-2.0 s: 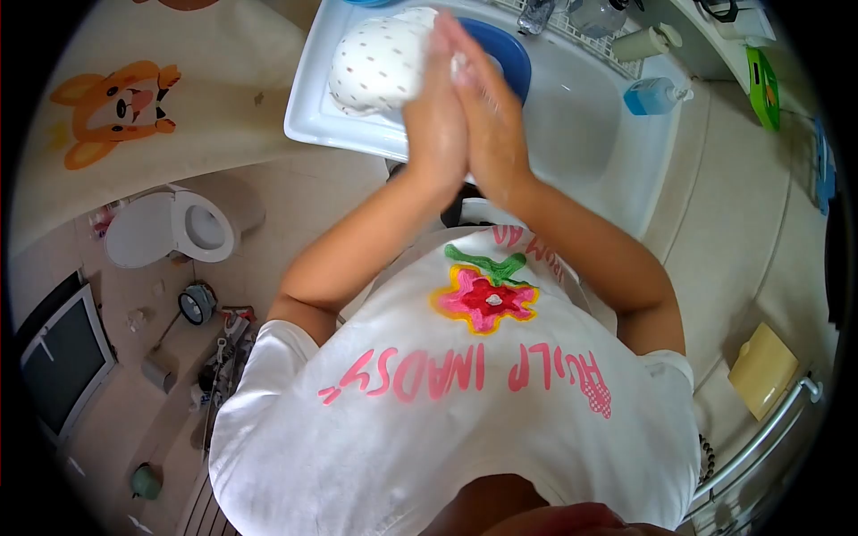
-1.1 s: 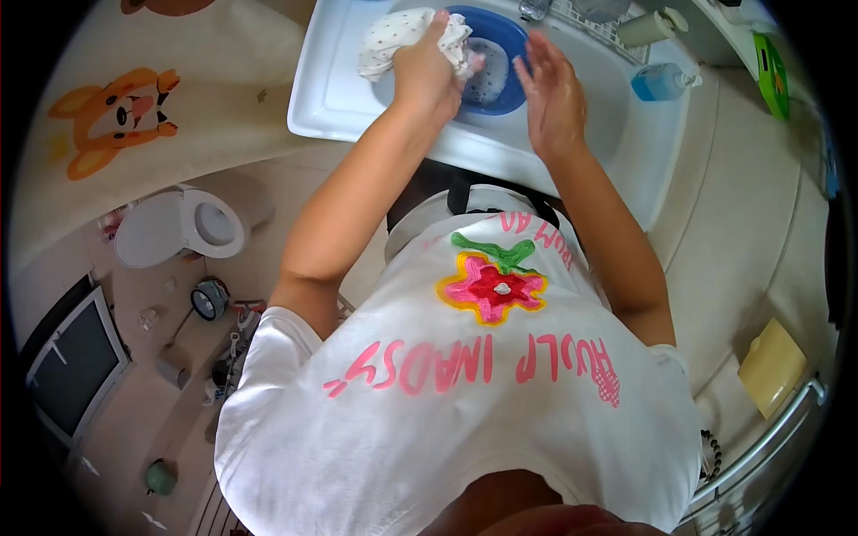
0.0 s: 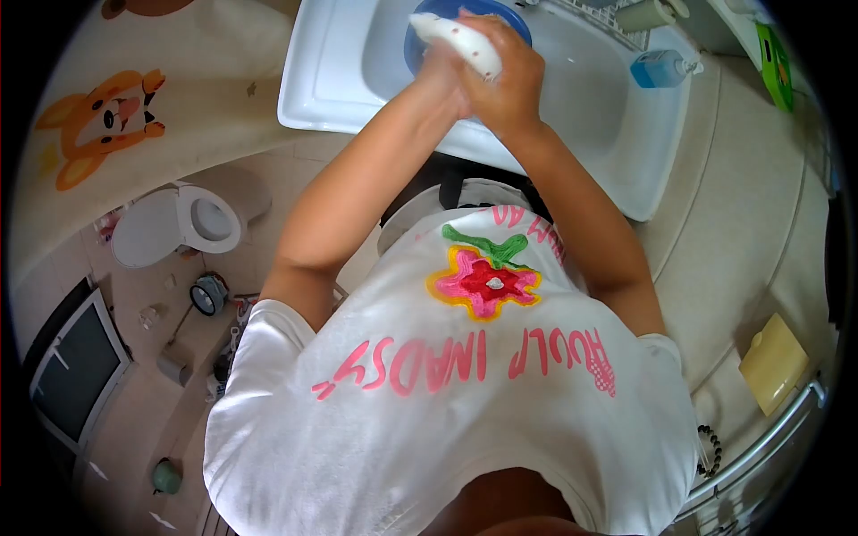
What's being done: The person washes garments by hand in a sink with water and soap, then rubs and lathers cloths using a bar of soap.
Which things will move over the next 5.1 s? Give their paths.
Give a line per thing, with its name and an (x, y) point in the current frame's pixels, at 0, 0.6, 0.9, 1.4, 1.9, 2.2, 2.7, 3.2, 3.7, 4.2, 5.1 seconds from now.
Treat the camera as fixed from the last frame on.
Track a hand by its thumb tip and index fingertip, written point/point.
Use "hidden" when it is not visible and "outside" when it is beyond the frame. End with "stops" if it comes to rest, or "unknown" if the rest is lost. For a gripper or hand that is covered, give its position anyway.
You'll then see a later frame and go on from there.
white dotted garment: (461, 43) (479, 40) (480, 51) (485, 56) (474, 56) (498, 57) (479, 36) (490, 52) (489, 51) (486, 49) (466, 53)
left hand: (474, 20)/(492, 23) (460, 10)/(487, 4) (474, 5)/(506, 3) outside outside/(488, 3) outside/(496, 3) outside/(492, 1) (481, 4)/(498, 7) outside (477, 3)/(514, 10) (428, 54)/(409, 42)
right hand: (443, 46)/(457, 24) (472, 17)/(470, 7) outside outside (472, 16)/outside outside (474, 6)/(484, 5) (483, 27)/(493, 15) (490, 19)/(496, 10) (503, 14)/(501, 15) (494, 66)/(489, 53)

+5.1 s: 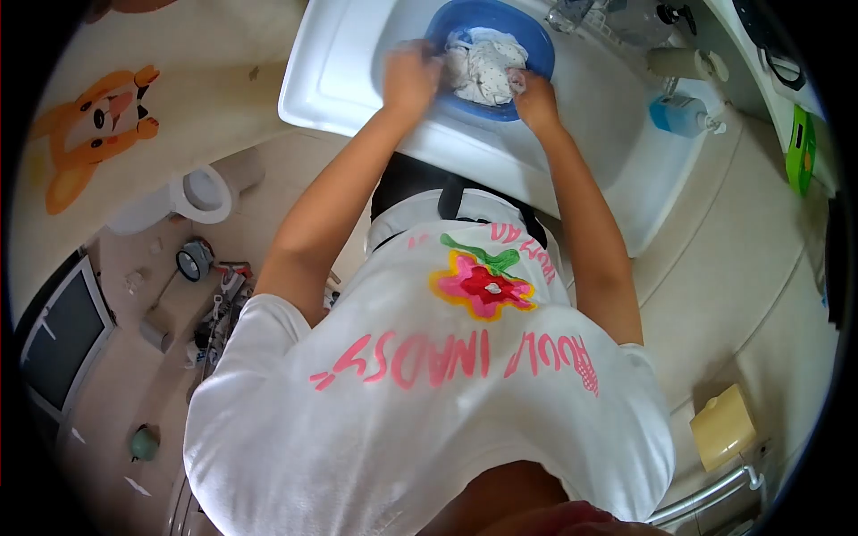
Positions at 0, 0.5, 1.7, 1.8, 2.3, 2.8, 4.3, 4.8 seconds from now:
white dotted garment: (484, 66) (471, 72) (349, 75) stops
blue plastic basin: (489, 59) (476, 60) (340, 67) stops
left hand: (444, 65)/(426, 48) (430, 70)/(417, 61) (450, 15)/(450, 27) outside/(490, 13) (514, 3)/(519, 18) (543, 42)/(540, 47) (516, 20)/(531, 27) (526, 37)/(530, 36)
right hand: (511, 83)/(508, 69) (519, 76)/(523, 66) (498, 73)/(493, 83) (512, 63)/(514, 74) (526, 10)/(521, 17) (542, 38)/(516, 35) (501, 17)/(501, 23) (520, 32)/(511, 43)

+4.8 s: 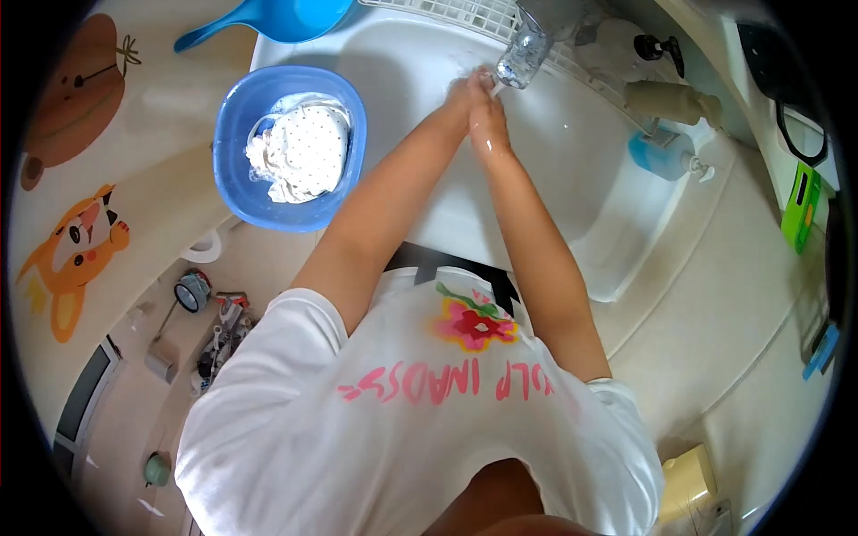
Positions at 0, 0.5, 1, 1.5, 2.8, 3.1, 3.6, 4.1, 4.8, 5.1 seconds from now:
dark blue striped socks: hidden hidden hidden hidden (333, 329) (333, 329) (333, 329) (354, 363) (349, 459) (397, 440)
white sock: hidden hidden hidden hidden hidden hidden (322, 324) (363, 364) (337, 458) (344, 424)
white sock: hidden hidden hidden hidden hidden hidden hidden hidden (361, 472) (383, 444)
left hand: (486, 77)/(492, 73) (500, 60)/(516, 68) (532, 172)/(520, 161) (440, 206)/(433, 191) (333, 400)/(334, 395) (357, 385)/(359, 381) (345, 325)/(345, 321) (364, 365)/(365, 355) (347, 462)/(359, 459) (363, 433)/(382, 430)
right hand: (477, 77)/(471, 86) (519, 46)/(521, 16) (515, 134)/(500, 137) (506, 187)/(511, 153) (240, 340)/(242, 334) (290, 377)/(291, 373) (333, 334)/(325, 332) (352, 363)/(357, 361) (340, 469)/(363, 458) (397, 473)/(412, 442)

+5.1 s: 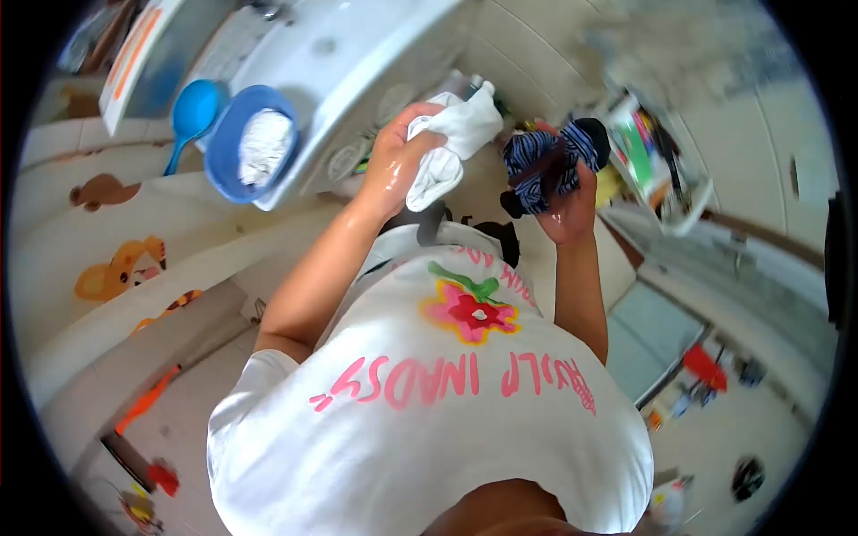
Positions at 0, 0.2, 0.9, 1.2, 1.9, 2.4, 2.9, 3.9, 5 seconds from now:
dark blue striped socks: (552, 165) (471, 67) outside outside stops
white sock: (434, 174) (353, 121) (331, 45) (344, 56) (331, 59) (329, 5) (329, 15) (331, 30) (331, 22)
white sock: (469, 118) (351, 58) outside (315, 24) (286, 22) outside stops
left hand: (448, 143)/(453, 119) (351, 82)/(349, 73) (320, 15)/(313, 22) (324, 33)/(329, 39) (300, 46)/(306, 46) (321, 5)/(309, 19) (310, 19)/(317, 20) (310, 23)/(310, 23) (318, 29)/(310, 22)
right hand: (590, 165)/(544, 131) (506, 29)/(457, 37) outside (347, 29)/(339, 29) (309, 37)/(311, 49) outside (343, 4)/(347, 3) (339, 15)/(342, 15) (329, 5)/(324, 10)

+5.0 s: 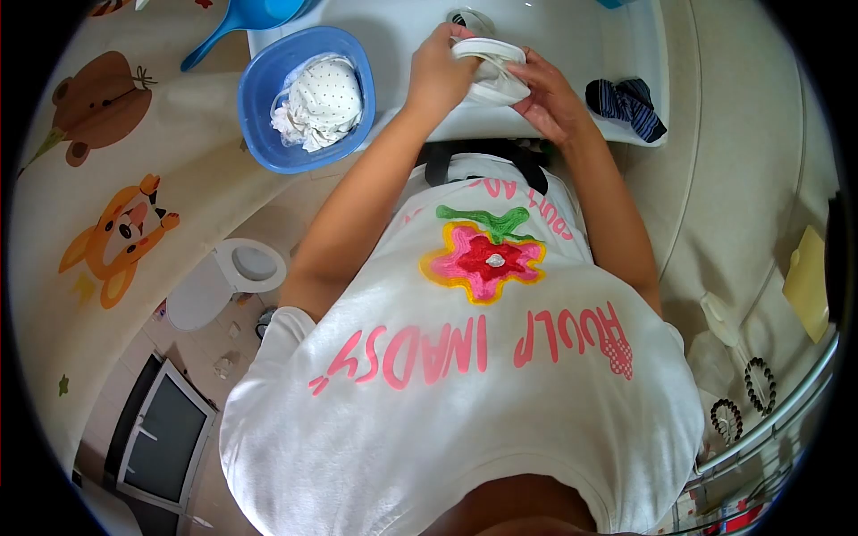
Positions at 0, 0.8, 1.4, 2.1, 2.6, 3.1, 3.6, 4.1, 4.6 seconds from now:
white sock: (492, 72) (485, 62) (499, 52) (497, 88) (500, 68) (481, 77) (473, 73) (465, 61) (445, 62)
left hand: (473, 62)/(473, 37) (444, 37)/(474, 16) (435, 50)/(429, 35) (447, 75)/(450, 72) (463, 76)/(460, 70) (434, 58)/(431, 59) (422, 50)/(422, 53) (427, 43)/(406, 34) (455, 88)/(440, 67)
right hand: (512, 69)/(501, 52) (520, 43)/(501, 42) (591, 52)/(579, 41) (577, 54)/(563, 45) (559, 56)/(552, 48) (563, 64)/(548, 56) (545, 60)/(537, 57) (506, 66)/(508, 61) (486, 34)/(489, 35)

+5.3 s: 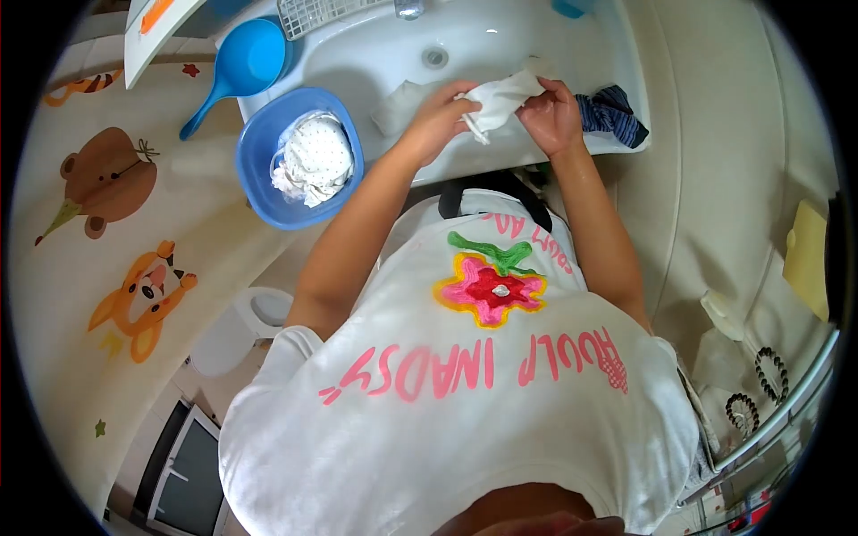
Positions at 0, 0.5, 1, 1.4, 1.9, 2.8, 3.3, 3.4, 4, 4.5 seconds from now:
white sock: (500, 102) (477, 124) (464, 130) (463, 131) (465, 142) (456, 136) (447, 136) (457, 130) (492, 114) (485, 113)
left hand: (478, 103)/(481, 89) (459, 109)/(460, 100) (449, 116)/(447, 106) (453, 113)/(452, 100) (453, 103)/(443, 89) (457, 96)/(463, 85) (447, 86)/(465, 68) (452, 95)/(465, 77) (458, 108)/(452, 98) (468, 111)/(461, 98)
right hand: (545, 75)/(527, 67) (474, 126)/(478, 111) (495, 108)/(499, 101) (485, 115)/(502, 119) (485, 122)/(482, 102) (496, 95)/(481, 85) (510, 90)/(496, 89) (522, 81)/(514, 79) (558, 88)/(548, 64) (549, 83)/(526, 71)

